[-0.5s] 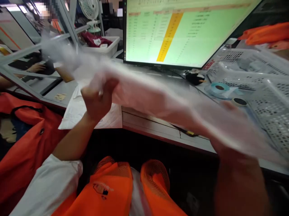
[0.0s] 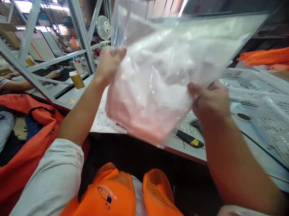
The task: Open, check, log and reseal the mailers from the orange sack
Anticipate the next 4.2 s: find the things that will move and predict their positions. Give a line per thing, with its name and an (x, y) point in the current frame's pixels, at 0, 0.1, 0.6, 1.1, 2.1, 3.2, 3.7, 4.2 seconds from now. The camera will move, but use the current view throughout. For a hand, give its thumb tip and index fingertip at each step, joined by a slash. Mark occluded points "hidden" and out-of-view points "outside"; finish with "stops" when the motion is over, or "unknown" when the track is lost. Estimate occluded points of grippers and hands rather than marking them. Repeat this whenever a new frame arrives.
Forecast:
white T-shirt in clear plastic bag: (165, 75) (160, 83) (139, 115) (137, 133) (137, 134) (145, 123) (138, 118) (134, 114)

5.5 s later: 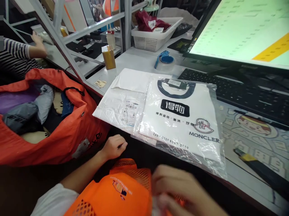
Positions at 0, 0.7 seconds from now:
left hand: (124, 141)/(124, 145) (115, 155)/(116, 151)
right hand: (162, 195)/(158, 195) outside

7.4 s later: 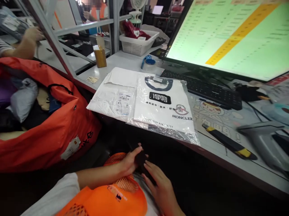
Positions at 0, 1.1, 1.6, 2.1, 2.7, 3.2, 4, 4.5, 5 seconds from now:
black smartphone: (141, 160) (158, 158) (156, 157) (158, 158) (161, 160) stops
left hand: (141, 149)/(142, 145) (156, 151)/(168, 156) (154, 149)/(165, 156) (155, 151)/(162, 156) (161, 151)/(162, 145) unknown
right hand: (146, 178)/(143, 167) (156, 176)/(151, 152) (149, 174)/(151, 153) (163, 173)/(154, 155) (164, 171)/(159, 158) (163, 170)/(163, 151) (160, 173)/(157, 155) (164, 168)/(157, 154) (166, 166)/(157, 153)

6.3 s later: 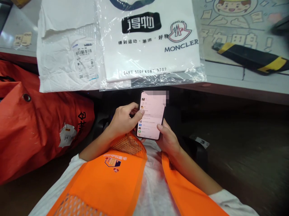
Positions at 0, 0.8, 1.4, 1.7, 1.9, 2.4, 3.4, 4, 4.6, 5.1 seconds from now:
left hand: (144, 112)/(141, 114) (144, 113)/(142, 111) (145, 124)/(143, 108) (145, 120)/(145, 110) (149, 125)/(150, 122) unknown
right hand: (155, 123)/(148, 110) (153, 138)/(149, 109) (154, 137)/(149, 110) (154, 138)/(150, 111) (164, 137)/(154, 113) unknown

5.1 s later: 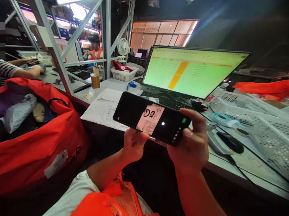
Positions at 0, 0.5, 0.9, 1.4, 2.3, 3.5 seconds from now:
black smartphone: (151, 118) (152, 126) (153, 126) (154, 126) (153, 127) (169, 126)
left hand: (146, 131)/(149, 129) (138, 122)/(145, 136) (143, 123)/(142, 120) (154, 134)/(148, 118) (149, 137)/(150, 118) unknown
right hand: (181, 127)/(182, 112) (155, 148)/(165, 128) (157, 146)/(164, 129) (159, 147)/(165, 130) (159, 147)/(166, 131) (169, 146)/(181, 130)

